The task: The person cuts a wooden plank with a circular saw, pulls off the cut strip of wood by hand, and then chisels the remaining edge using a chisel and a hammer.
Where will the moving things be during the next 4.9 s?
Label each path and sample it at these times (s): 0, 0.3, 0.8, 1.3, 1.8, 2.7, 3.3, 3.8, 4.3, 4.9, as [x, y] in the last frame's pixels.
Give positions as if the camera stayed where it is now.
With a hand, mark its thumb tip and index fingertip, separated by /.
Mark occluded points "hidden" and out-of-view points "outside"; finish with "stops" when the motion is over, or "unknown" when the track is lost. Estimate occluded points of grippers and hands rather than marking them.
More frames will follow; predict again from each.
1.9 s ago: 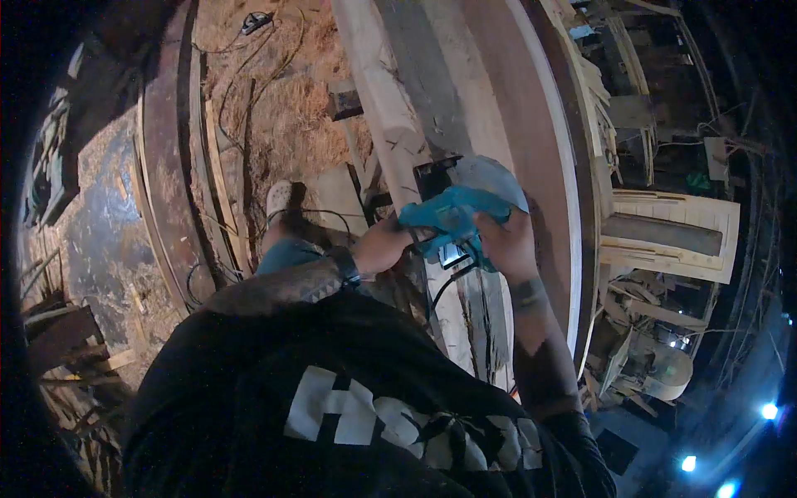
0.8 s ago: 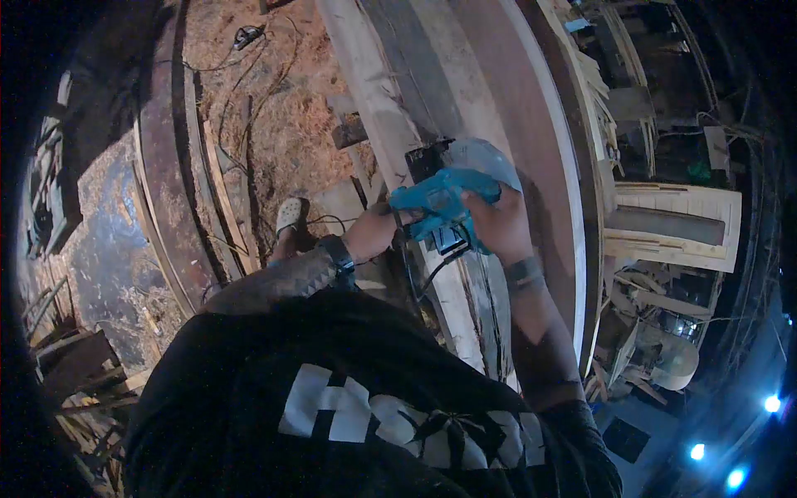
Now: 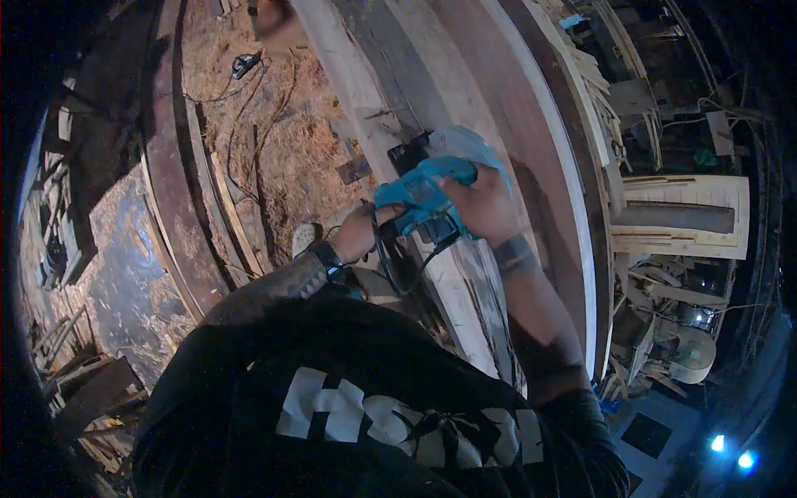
teal circular saw: [433, 189] [422, 166] [399, 128] [393, 109] [388, 101] [360, 45] [348, 21] [336, 7] outside outside
left hand: [398, 212]/[398, 223] [382, 195]/[390, 193] [361, 138]/[375, 155] [353, 120]/[369, 134] [364, 113]/[365, 124] [336, 59]/[337, 78] [321, 32]/[325, 51] [313, 14]/[309, 41] [305, 4]/[297, 27] outside/[302, 1]
right hand: [442, 181]/[456, 164] [428, 153]/[445, 142] [403, 111]/[422, 105] [396, 89]/[418, 75] [389, 77]/[415, 76] [360, 32]/[385, 32] [348, 8]/[373, 12] outside outside outside

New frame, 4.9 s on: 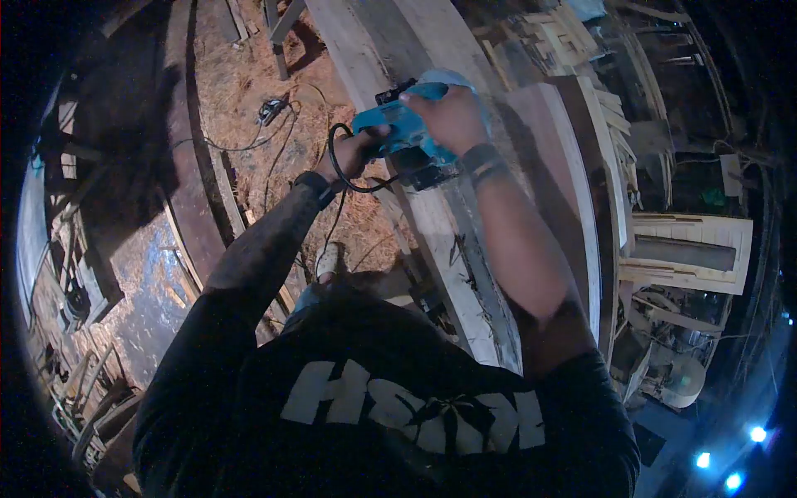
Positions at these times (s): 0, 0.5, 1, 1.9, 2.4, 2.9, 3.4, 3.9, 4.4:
teal circular saw: [411, 126] [410, 125] [418, 125] [420, 124] [503, 244] [503, 445] [422, 459] [420, 452] [416, 458]
left hand: [387, 122]/[387, 145] [388, 124]/[384, 144] [365, 122]/[377, 126] [351, 114]/[357, 129] [358, 222]/[364, 219] [444, 330]/[443, 321] [523, 396]/[542, 378] [527, 406]/[541, 386] [526, 430]/[541, 413]
right hand: [404, 96]/[429, 106] [405, 92]/[433, 103] [408, 92]/[430, 95] [418, 111]/[432, 102] [485, 239]/[494, 218] [504, 435]/[506, 426] [428, 445]/[424, 445] [419, 442]/[419, 436] [420, 448]/[417, 444]

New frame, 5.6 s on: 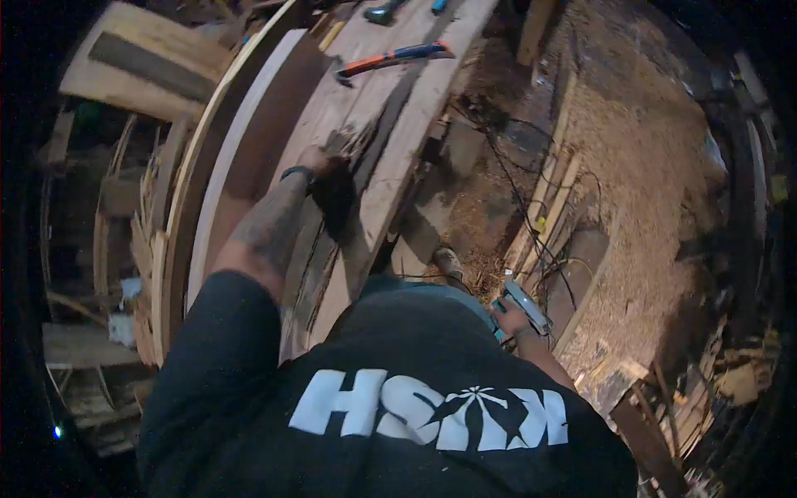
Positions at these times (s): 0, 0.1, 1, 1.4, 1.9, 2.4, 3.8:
teal circular saw: [518, 308] [519, 314] [515, 306] [499, 267] [454, 204] [433, 218] [435, 223]
long gray strip of wood: [309, 237] [307, 235] [304, 237] [311, 247] [309, 240] [291, 238] [324, 221]
left hand: [343, 159]/[325, 160] [347, 158]/[326, 161] [337, 152]/[326, 161] [337, 149]/[321, 164] [332, 145]/[330, 157] [317, 152]/[318, 154] [339, 145]/[327, 160]
right hand: [491, 308]/[501, 299] [493, 308]/[504, 302] [491, 299]/[499, 291] [479, 264]/[486, 257] [432, 209]/[437, 212] [423, 227]/[428, 230] [428, 106]/[435, 88]

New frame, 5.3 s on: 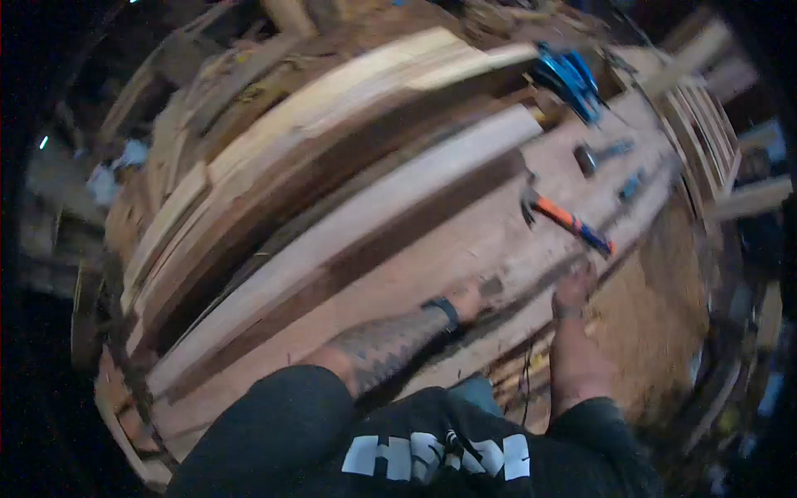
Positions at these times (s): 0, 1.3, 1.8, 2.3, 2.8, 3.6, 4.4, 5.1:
orange and blue claw hammer: [564, 220] [564, 220] [564, 220] [564, 220] [565, 209] [486, 234] [239, 382] [243, 379]
long gray strip of wood: [417, 355] [442, 359] [443, 342] [271, 313] stops
left hand: [492, 299]/[492, 279] [502, 313]/[480, 302] [495, 306]/[475, 288] [496, 291]/[476, 260] [340, 448]/[337, 453] outside [280, 482]/[281, 480] [189, 460]/[184, 459]
right hand: [569, 272]/[586, 259] [573, 272]/[588, 260] [575, 273]/[587, 262] [570, 269]/[582, 256] [597, 250]/[607, 235] [496, 284]/[494, 276] [251, 418]/[239, 409] [233, 424]/[229, 412]

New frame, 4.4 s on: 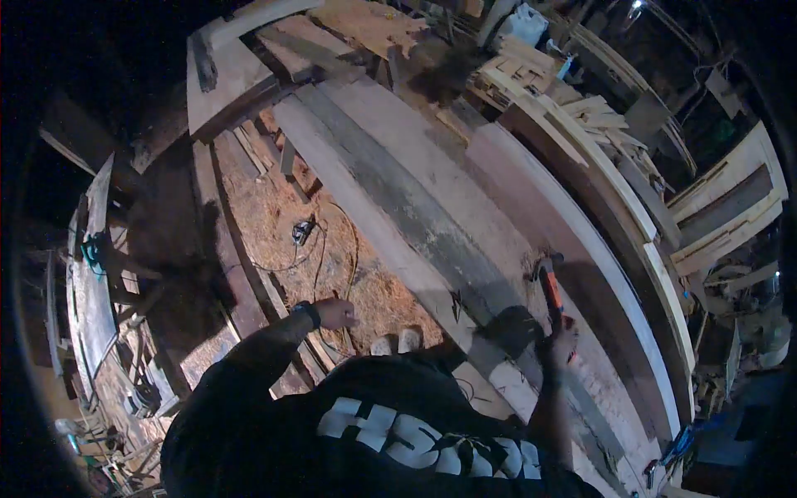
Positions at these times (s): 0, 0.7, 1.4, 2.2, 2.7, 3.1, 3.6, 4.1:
long gray strip of wood: [448, 243] [448, 243] [376, 165] [388, 180] [431, 212] [441, 214] [451, 226] [458, 249]
left hand: [355, 323]/[347, 316] [318, 136]/[315, 125] [318, 88]/[327, 77] [305, 65]/[310, 59] [358, 136]/[373, 129] [351, 127]/[355, 120] [342, 109]/[348, 101] [353, 134]/[359, 133]
right hand: [541, 327]/[554, 315] [460, 263]/[473, 257] [456, 245]/[468, 244] [405, 181]/[414, 194] [403, 170]/[411, 189] [402, 155]/[410, 181] [411, 159]/[415, 171] [400, 180]/[417, 175]

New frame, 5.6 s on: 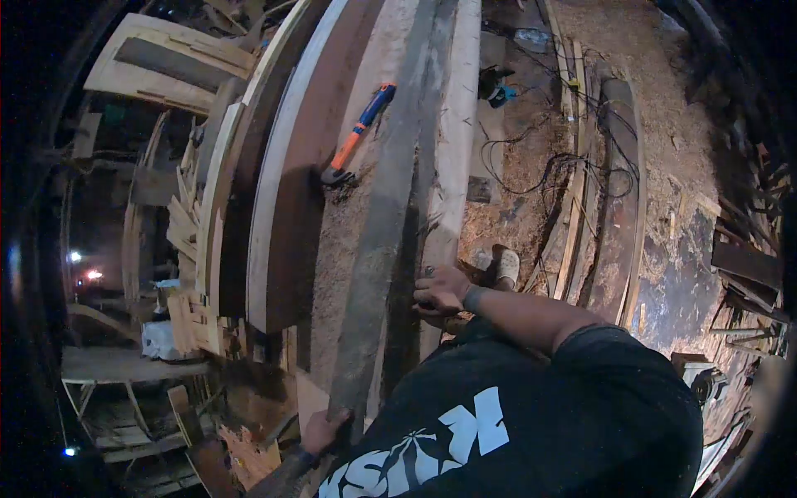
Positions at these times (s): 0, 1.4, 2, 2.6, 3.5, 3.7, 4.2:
long gray strip of wood: [384, 224] [373, 280] [372, 287] [368, 320] [360, 346] [364, 352] [368, 367]
left hand: [349, 412]/[344, 416] [353, 417]/[341, 409] [351, 417]/[344, 415] [365, 424]/[346, 417] [361, 418]/[347, 419] [361, 420]/[348, 420] [365, 423]/[352, 421]
right hand: [419, 307]/[423, 297] [423, 234]/[418, 219] [419, 284]/[413, 249] [453, 273]/[435, 246] [378, 265]/[362, 252] stops

